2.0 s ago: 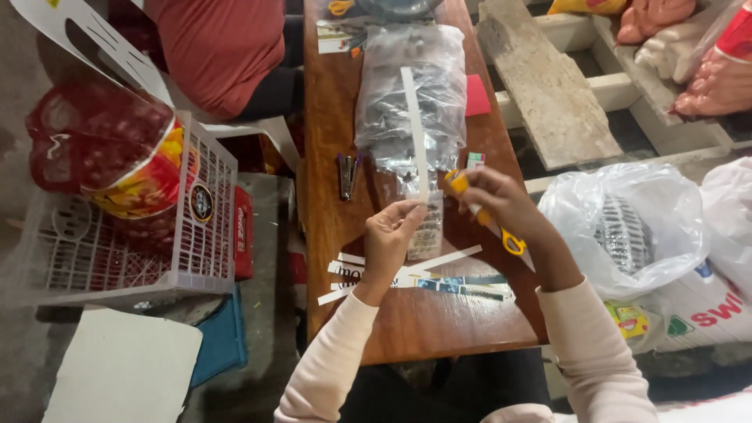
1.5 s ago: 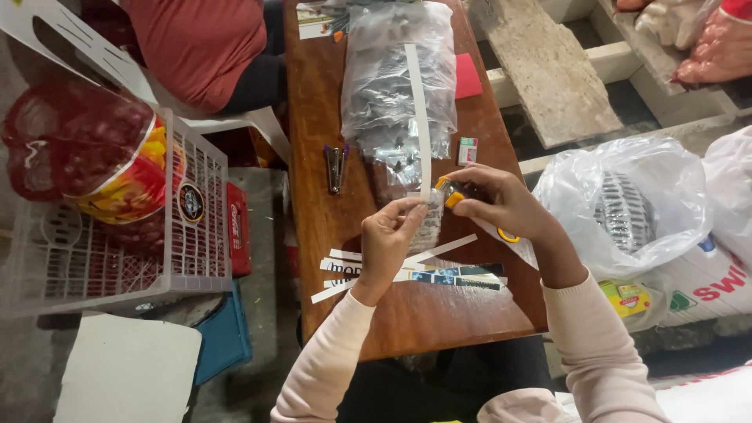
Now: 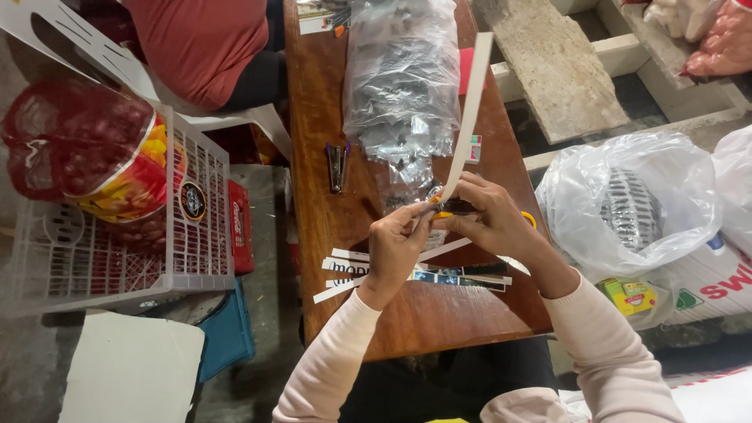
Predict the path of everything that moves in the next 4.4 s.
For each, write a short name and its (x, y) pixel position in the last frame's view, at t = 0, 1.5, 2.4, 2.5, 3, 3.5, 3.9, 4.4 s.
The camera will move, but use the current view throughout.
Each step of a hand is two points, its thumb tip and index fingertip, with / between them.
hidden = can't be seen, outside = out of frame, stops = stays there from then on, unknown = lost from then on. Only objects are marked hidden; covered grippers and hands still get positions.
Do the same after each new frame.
white cardboard strip with stapled packets: (459, 159) (292, 167) (362, 161) (376, 157) (397, 152) (404, 152) (400, 164) (441, 160)
yellow stapler: (455, 207) (452, 244) stops
small clear plastic packet: (410, 200) (399, 203) (438, 195) (449, 206) (438, 222) (426, 223) (424, 210) (441, 217)
left hand: (432, 216)/(435, 204) (306, 185)/(302, 174) (371, 186)/(376, 172) (390, 192)/(395, 182) (420, 226)/(416, 191) (415, 208)/(412, 206) (415, 204)/(409, 206) (442, 221)/(422, 182)
right hand: (433, 227)/(442, 211) (396, 205)/(388, 175) (465, 182)/(453, 184) (465, 190)/(463, 192) (430, 210)/(437, 202) (427, 214)/(432, 208) (423, 218)/(425, 189) (458, 185)/(462, 184)

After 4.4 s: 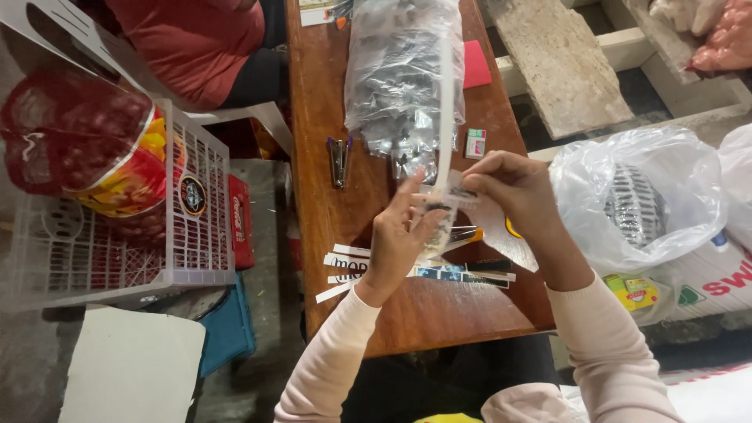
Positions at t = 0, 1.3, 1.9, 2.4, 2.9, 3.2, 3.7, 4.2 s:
white cardboard strip with stapled packets: (445, 153) (438, 163) (434, 157) (439, 155) (436, 154) (434, 154) (399, 143) (387, 144)
yellow stapler: (463, 236) (463, 236) (463, 236) (463, 236) (463, 236) (463, 236) (463, 236) (441, 236)
small clear plastic packet: (444, 211) (436, 215) (433, 212) (435, 213) (432, 212) (431, 213) (411, 204) (400, 200)
left hand: (446, 215)/(426, 175) (444, 209)/(439, 200) (437, 202)/(435, 194) (438, 205)/(437, 199) (435, 205)/(433, 199) (437, 203)/(437, 200) (421, 188)/(417, 184) (406, 186)/(401, 183)
right hand: (462, 179)/(466, 177) (437, 188)/(442, 180) (438, 190)/(439, 188) (438, 191)/(439, 194) (435, 190)/(437, 193) (435, 190)/(437, 193) (447, 180)/(435, 172) (440, 251)/(434, 224)

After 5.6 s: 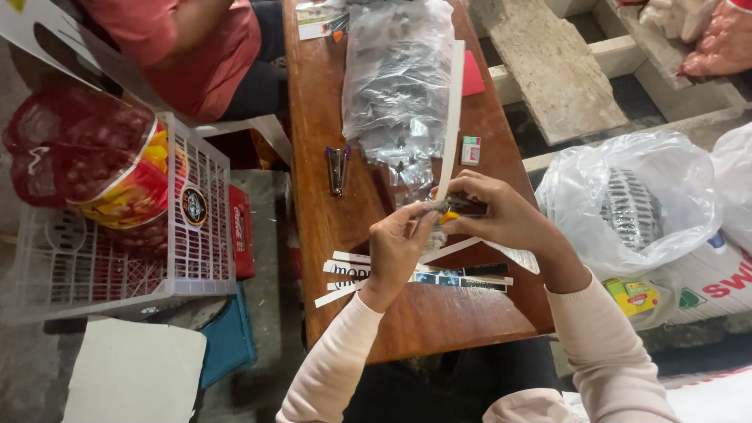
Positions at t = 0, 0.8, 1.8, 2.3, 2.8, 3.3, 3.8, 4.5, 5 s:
white cardboard strip with stapled packets: (448, 159) (463, 173) (319, 153) (332, 137) (351, 138) (386, 141) (400, 154) (412, 153) (409, 149)
yellow stapler: (461, 207) (454, 209) (458, 245) stops
left hand: (439, 215)/(440, 205) (432, 217)/(438, 208) (342, 181)/(339, 177) (365, 184)/(359, 180) (378, 188)/(374, 183) (404, 196)/(403, 194) (409, 200)/(408, 195) (420, 205)/(419, 200) (417, 204)/(414, 199)
right hand: (446, 229)/(444, 202) (434, 231)/(437, 208) (428, 200)/(429, 192) (411, 219)/(402, 207) (414, 198)/(402, 189) (422, 189)/(428, 184) (423, 193)/(425, 185) (426, 200)/(425, 193) (429, 189)/(425, 181)

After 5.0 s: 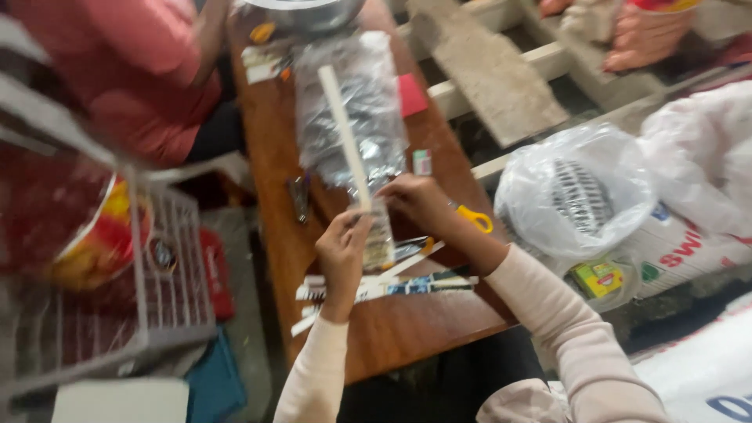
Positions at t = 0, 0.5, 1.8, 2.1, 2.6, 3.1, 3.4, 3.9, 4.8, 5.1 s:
white cardboard strip with stapled packets: (356, 168) (370, 180) (362, 184) (358, 182) (388, 176) (396, 188) (392, 185) stops
small clear plastic packet: (385, 202) (391, 183) (389, 181) (395, 182) (392, 214) (399, 218) (397, 222) (394, 229) stops
left hand: (371, 218)/(368, 214) (379, 220)/(378, 217) (374, 220)/(372, 221) (373, 217)/(371, 218) (398, 227)/(395, 226) (402, 230)/(398, 225) (404, 229)/(398, 227) (394, 225)/(392, 220) stops
right hand: (384, 203)/(379, 196) (395, 167)/(394, 162) (400, 174)/(398, 166) (403, 173)/(403, 167) (392, 201)/(393, 192) (394, 206)/(395, 197) (390, 212)/(391, 201) (387, 216)/(389, 201) (385, 214)/(390, 212) (386, 214)/(396, 214)

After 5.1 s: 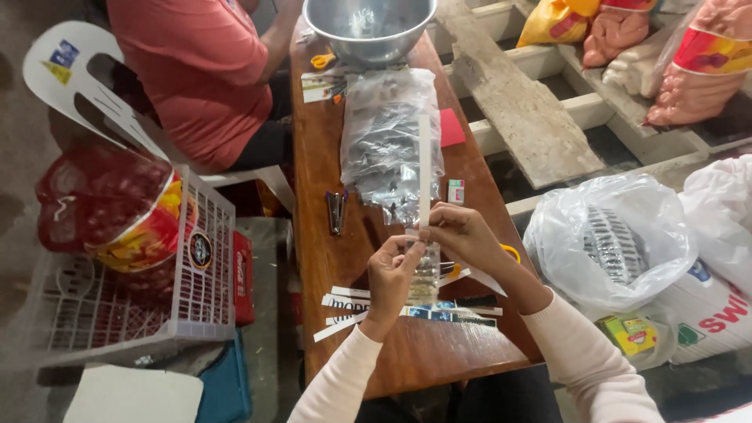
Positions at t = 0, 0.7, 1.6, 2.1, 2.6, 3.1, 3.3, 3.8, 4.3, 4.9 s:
white cardboard strip with stapled packets: (424, 211) (428, 223) (343, 199) (366, 206) (412, 213) (409, 211) (402, 206) (414, 201) stops
yellow stapler: (450, 273) (450, 273) (418, 272) (440, 233) (439, 226) (444, 220) (438, 225) (442, 223) (445, 216) (445, 230)
small clear plastic packet: (423, 248) (424, 248) (357, 223) (379, 233) (415, 246) (415, 243) (408, 243) (416, 244) (419, 246) hidden
left hand: (429, 243)/(428, 244) (431, 246)/(431, 245) (352, 216)/(352, 219) (373, 225)/(374, 229) (419, 240)/(418, 244) (416, 238)/(414, 239) (412, 234)/(410, 238) (416, 240)/(416, 239) stops
right hand: (418, 234)/(428, 235) (487, 211)/(502, 185) (415, 285)/(413, 263) (425, 228)/(418, 218) (428, 214)/(419, 206) (438, 203)/(426, 196) (433, 214)/(422, 203) (436, 231)/(428, 207) (431, 236)/(427, 194) (429, 246)/(423, 218)

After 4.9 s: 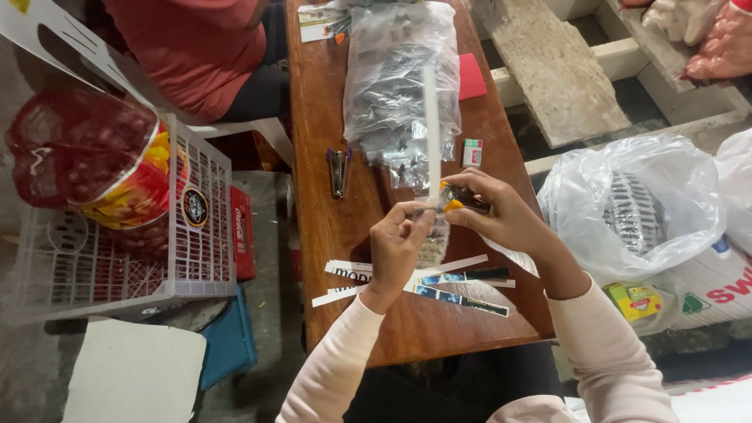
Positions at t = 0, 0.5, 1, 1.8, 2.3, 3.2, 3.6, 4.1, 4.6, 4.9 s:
white cardboard strip with stapled packets: (435, 168) (460, 175) (461, 170) (404, 154) (306, 167) (349, 152) (396, 167) stops
yellow stapler: (463, 199) (462, 209) (460, 210) (456, 196) (449, 238) stops
small clear plastic packet: hidden hidden hidden hidden hidden (428, 170) (432, 191) (418, 207) stops
left hand: (437, 213)/(435, 208) (435, 220)/(439, 209) (436, 218)/(440, 212) (416, 204)/(410, 198) (318, 186)/(321, 193) (361, 195)/(359, 198) (397, 199)/(397, 199) (406, 204)/(406, 203) stops
right hand: (446, 219)/(441, 186) (438, 233)/(446, 215) (437, 233)/(448, 220) (441, 222)/(442, 190) (422, 203)/(427, 182) (446, 181)/(434, 147) (446, 186)/(440, 168) (432, 203)/(430, 184) (431, 203)/(430, 193) (435, 202)/(436, 199)

